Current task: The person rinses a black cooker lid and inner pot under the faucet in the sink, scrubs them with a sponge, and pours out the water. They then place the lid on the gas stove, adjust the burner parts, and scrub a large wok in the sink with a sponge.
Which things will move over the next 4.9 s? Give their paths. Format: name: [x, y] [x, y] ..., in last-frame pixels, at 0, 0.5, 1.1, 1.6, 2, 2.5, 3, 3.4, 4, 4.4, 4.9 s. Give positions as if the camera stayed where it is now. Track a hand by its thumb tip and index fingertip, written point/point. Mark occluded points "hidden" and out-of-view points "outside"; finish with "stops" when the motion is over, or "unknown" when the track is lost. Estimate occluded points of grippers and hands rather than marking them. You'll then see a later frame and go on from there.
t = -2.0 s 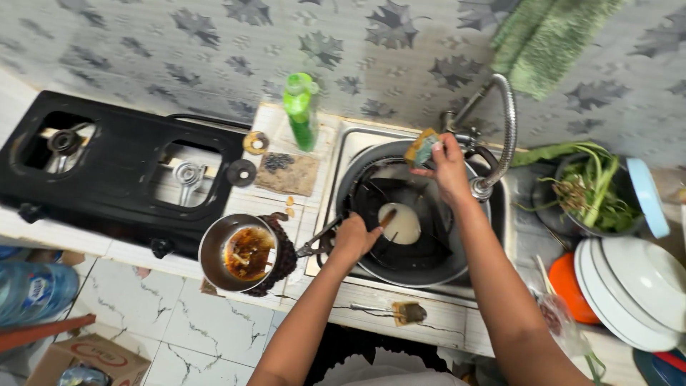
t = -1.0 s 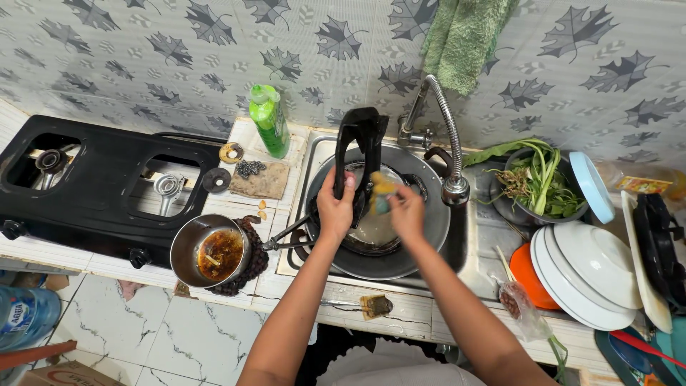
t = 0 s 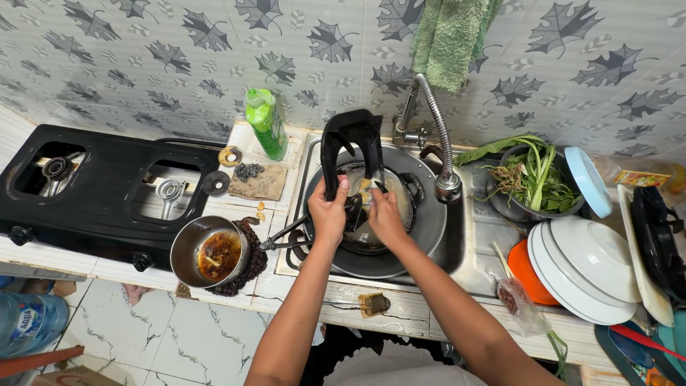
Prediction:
black square stove pan support: [352, 167] [346, 164] [344, 161] [337, 167] [343, 165] [343, 163] [332, 160] [344, 166] [345, 173] [345, 181] [343, 189]
yellow and green sponge: [368, 190] [365, 189] [348, 210] [394, 180] [370, 191] [359, 190] [381, 189] [355, 192] [369, 188] [370, 196] [376, 197]
left hand: [345, 182]/[344, 179] [340, 176]/[340, 176] [336, 173]/[337, 174] [326, 167]/[330, 170] [323, 162]/[327, 157] [342, 180]/[339, 172] [312, 168]/[323, 164] [314, 170]/[329, 165] [316, 173]/[332, 168] [318, 174]/[334, 173] [313, 174]/[331, 177]
right hand: [371, 204]/[367, 189] [370, 200]/[368, 188] [359, 216]/[359, 203] [400, 184]/[395, 174] [377, 201]/[375, 191] [358, 190]/[359, 190] [384, 196]/[384, 183] [367, 204]/[361, 194] [377, 206]/[366, 188] [381, 210]/[371, 196] [388, 203]/[384, 189]

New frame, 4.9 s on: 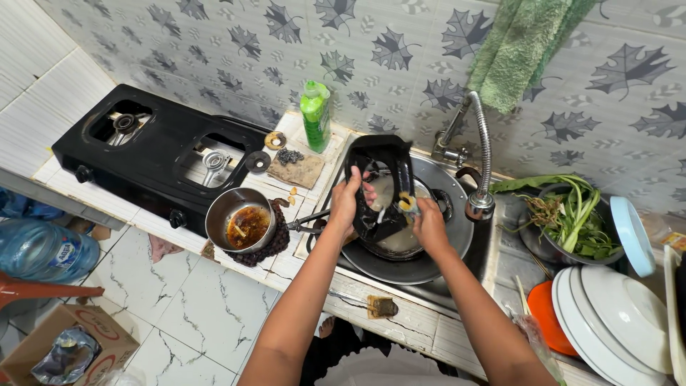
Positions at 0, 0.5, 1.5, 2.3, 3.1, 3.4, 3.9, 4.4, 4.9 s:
black square stove pan support: [379, 187] [384, 154] [371, 158] [368, 170] [379, 156] [374, 177] [373, 171] [370, 169] [355, 171]
yellow and green sponge: [407, 204] [400, 200] [395, 185] [396, 199] [397, 206] [414, 176] [397, 188] [386, 192] [406, 193]
left hand: [355, 166]/[370, 173] [399, 197]/[392, 175] [344, 160]/[362, 161] [340, 160]/[358, 164] [390, 198]/[385, 176] [363, 183]/[366, 175] [350, 176]/[359, 169] [350, 169]/[359, 165] [326, 162]/[339, 161]
right hand: [418, 212]/[417, 198] [400, 205]/[400, 199] [402, 204]/[392, 188] [409, 210]/[403, 194] [392, 210]/[393, 200] [413, 181]/[419, 171] [399, 205]/[391, 187] [394, 214]/[387, 191] [415, 199]/[412, 185]

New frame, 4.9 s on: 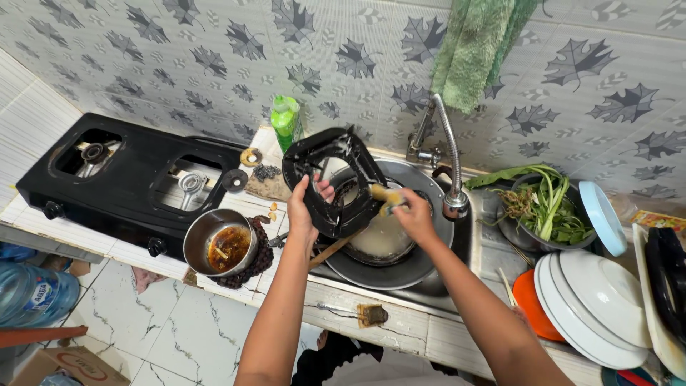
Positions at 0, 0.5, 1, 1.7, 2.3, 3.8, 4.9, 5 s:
black square stove pan support: [334, 182] [341, 187] [334, 162] [350, 193] [355, 198] [357, 201] [334, 184] [342, 191]
yellow and green sponge: [387, 198] [375, 196] [355, 209] [417, 161] [373, 156] [386, 162] [379, 191] [383, 179]
left hand: [304, 176]/[318, 173] [314, 179]/[328, 178] [327, 175]/[328, 170] [324, 169]/[321, 173] [341, 180]/[340, 191] [311, 183]/[325, 192] [284, 185]/[304, 182] [295, 186]/[316, 191]
right hand: [397, 203]/[392, 190] [392, 202]/[384, 195] [361, 205]/[354, 205] [422, 161]/[419, 157] [384, 165]/[375, 150] [394, 170]/[386, 157] [382, 201]/[386, 192] [387, 179]/[386, 165]

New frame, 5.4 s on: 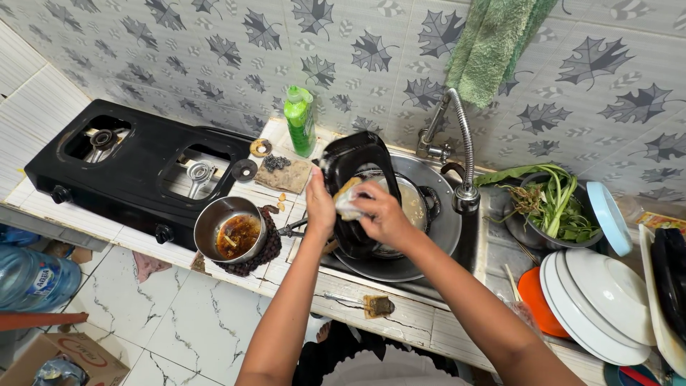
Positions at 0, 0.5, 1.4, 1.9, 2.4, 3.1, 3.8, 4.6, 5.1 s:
black square stove pan support: [360, 191] [352, 195] [346, 174] [340, 167] [320, 161] [321, 166] [290, 177] [282, 182] [321, 186]
yellow and green sponge: [352, 198] [346, 175] [351, 215] [365, 215] [353, 205] [355, 198] [338, 168] [346, 134] [315, 137]
left hand: [312, 169]/[333, 177] [325, 168]/[341, 176] [297, 160]/[320, 166] [286, 162]/[310, 173] [277, 158]/[295, 176] [290, 159]/[299, 177] [247, 176]/[264, 195] [241, 176]/[256, 196] [274, 174]/[290, 197]
right hand: [362, 208]/[349, 195] [351, 195]/[346, 183] [368, 228]/[356, 218] [371, 223]/[370, 208] [356, 214]/[356, 199] [351, 199]/[352, 187] [330, 161]/[332, 159] [338, 138]/[344, 128] [472, 205]/[462, 200]

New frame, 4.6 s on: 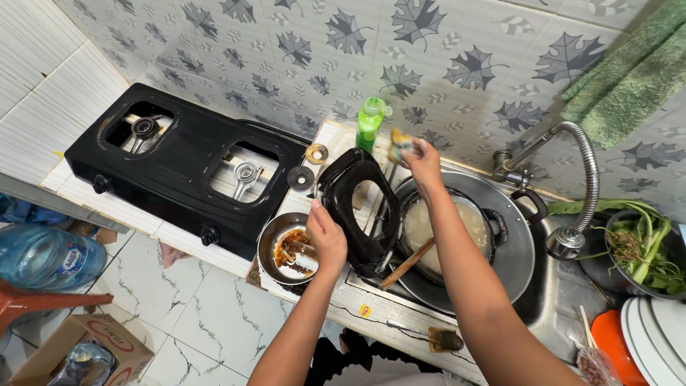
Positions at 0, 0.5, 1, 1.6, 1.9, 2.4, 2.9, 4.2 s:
black square stove pan support: [359, 210] [401, 215] [452, 241] [456, 242] [459, 244] [475, 240] [453, 218] [429, 205]
yellow and green sponge: [402, 146] [368, 146] stops
flexible chrome faucet with spray head: [591, 172] [562, 164] [533, 168] [522, 164] [534, 163] [512, 162] [516, 158] [523, 153]
left hand: [317, 203]/[330, 223] [352, 201]/[365, 224] [403, 224]/[415, 245] [410, 226]/[424, 244] [410, 227]/[428, 238] [422, 212]/[436, 214] [414, 198]/[424, 200] [382, 198]/[392, 197]
right hand: [404, 155]/[409, 144] [543, 230]/[531, 224] [526, 175]/[522, 174] [476, 222]/[482, 226] [520, 241]/[525, 209] [470, 207]/[471, 196] [472, 204]/[474, 193] [495, 198]/[499, 190]

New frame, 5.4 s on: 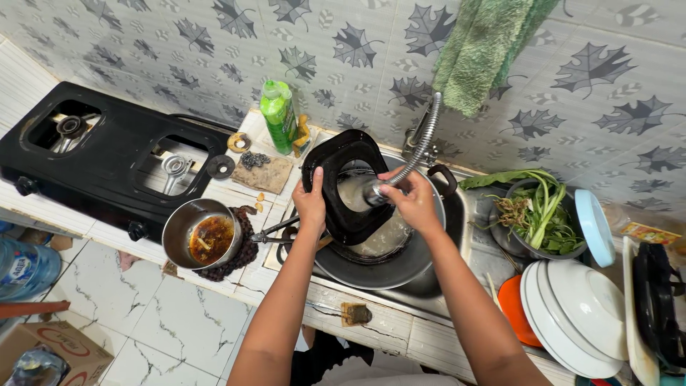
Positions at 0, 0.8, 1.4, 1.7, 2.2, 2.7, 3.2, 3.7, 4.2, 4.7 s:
black square stove pan support: [349, 187] [366, 197] [359, 142] [344, 183] [351, 186] [351, 188] [359, 189] [367, 200] [373, 205] [365, 204]
flexible chrome faucet with spray head: [423, 145] [415, 141] [439, 141] [444, 144] [432, 144] [434, 145] [425, 146] [415, 139] [411, 134] [419, 129]
left hand: [317, 170]/[322, 171] [331, 172]/[343, 178] [360, 170]/[354, 156] [359, 210]/[372, 199] [361, 215]/[374, 207] [361, 217]/[366, 212] [371, 220]/[381, 216] [371, 229]/[386, 225] [372, 236]/[388, 231] [365, 238]/[384, 230]
right hand: [381, 186]/[386, 177] [371, 178]/[374, 171] [421, 183]/[422, 178] [416, 190]/[419, 185] [394, 189]/[398, 184] [397, 190]/[401, 184] [390, 187]/[393, 180] [371, 177]/[374, 171] [367, 169]/[369, 165] [384, 168]/[385, 164]

